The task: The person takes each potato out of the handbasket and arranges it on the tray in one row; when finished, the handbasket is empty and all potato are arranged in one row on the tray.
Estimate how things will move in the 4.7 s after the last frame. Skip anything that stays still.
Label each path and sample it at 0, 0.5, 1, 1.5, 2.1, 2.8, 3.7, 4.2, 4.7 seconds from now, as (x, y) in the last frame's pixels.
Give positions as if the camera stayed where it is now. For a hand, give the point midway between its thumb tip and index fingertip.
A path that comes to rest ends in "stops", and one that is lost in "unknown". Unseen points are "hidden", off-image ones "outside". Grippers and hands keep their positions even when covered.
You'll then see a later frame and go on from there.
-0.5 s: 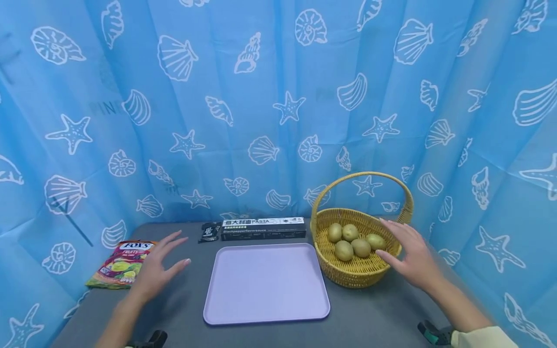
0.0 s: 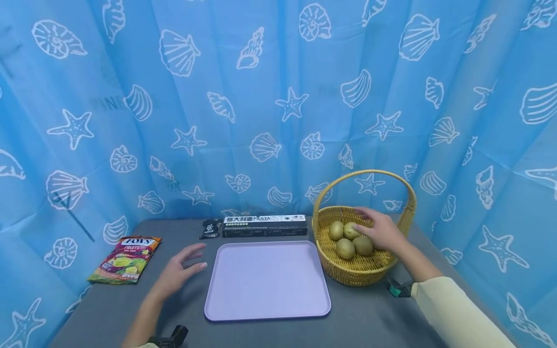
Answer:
yellow-brown potato: (351, 230) (351, 230) (349, 231) (348, 225) (337, 234) (279, 260) (222, 273) stops
left hand: (211, 253) (219, 267) (222, 273) stops
right hand: (358, 217) (351, 220) (349, 231) (348, 225) (339, 234) (281, 259) (225, 272) (230, 272) (253, 266)

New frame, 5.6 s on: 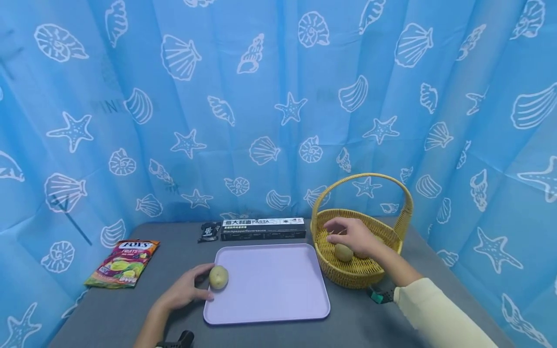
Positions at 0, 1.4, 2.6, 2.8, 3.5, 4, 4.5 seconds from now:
yellow-brown potato: hidden (335, 234) (319, 252) (304, 263) (252, 278) (238, 275) (237, 276)
right hand: (331, 233) (336, 235) (317, 251) (303, 261) (251, 276) (237, 271) (244, 266)

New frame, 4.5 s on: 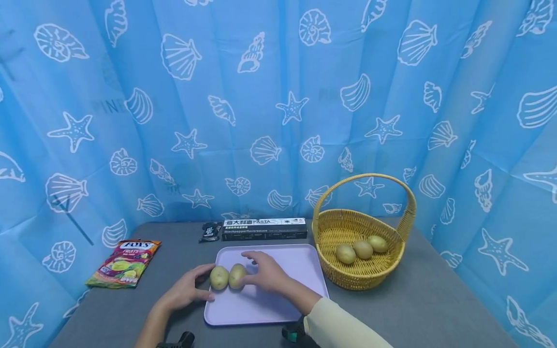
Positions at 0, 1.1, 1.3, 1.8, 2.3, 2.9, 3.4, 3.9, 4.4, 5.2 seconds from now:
yellow-brown potato: (346, 253) (346, 253) (346, 253) (346, 253) (343, 250) (336, 240) (312, 247) (279, 269) (258, 276) (255, 277)
right hand: (245, 267) (320, 244) (331, 242) (340, 249) (342, 253) (335, 241) (310, 247) (279, 269) (257, 275) (265, 265)

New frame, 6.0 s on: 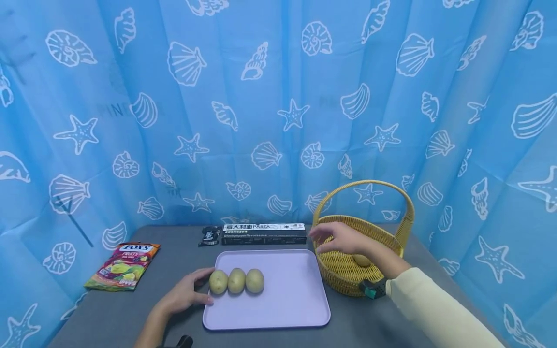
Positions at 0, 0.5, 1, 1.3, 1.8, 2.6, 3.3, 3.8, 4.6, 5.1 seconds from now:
yellow-brown potato: (362, 259) (362, 259) (362, 259) (356, 260) (342, 245) (306, 261) (274, 281) stops
right hand: (318, 245) (344, 244) (353, 259) (355, 263) (340, 248) (305, 263) (276, 282) (275, 280) (318, 244) (346, 232)

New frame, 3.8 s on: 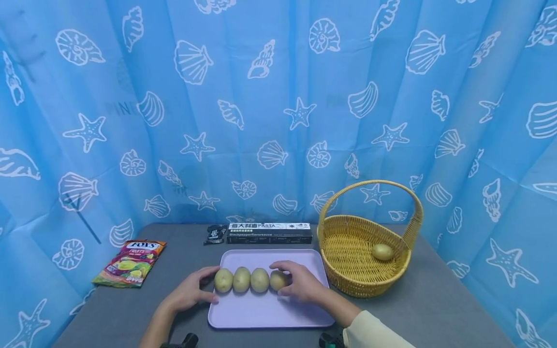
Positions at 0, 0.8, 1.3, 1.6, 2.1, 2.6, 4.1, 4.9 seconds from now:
yellow-brown potato: (383, 252) (383, 252) (383, 252) (383, 252) (373, 256) (359, 250) (297, 281) (297, 280)
right hand: (280, 280) (324, 244) (353, 233) (363, 236) (373, 257) (358, 251) (301, 281) (300, 277)

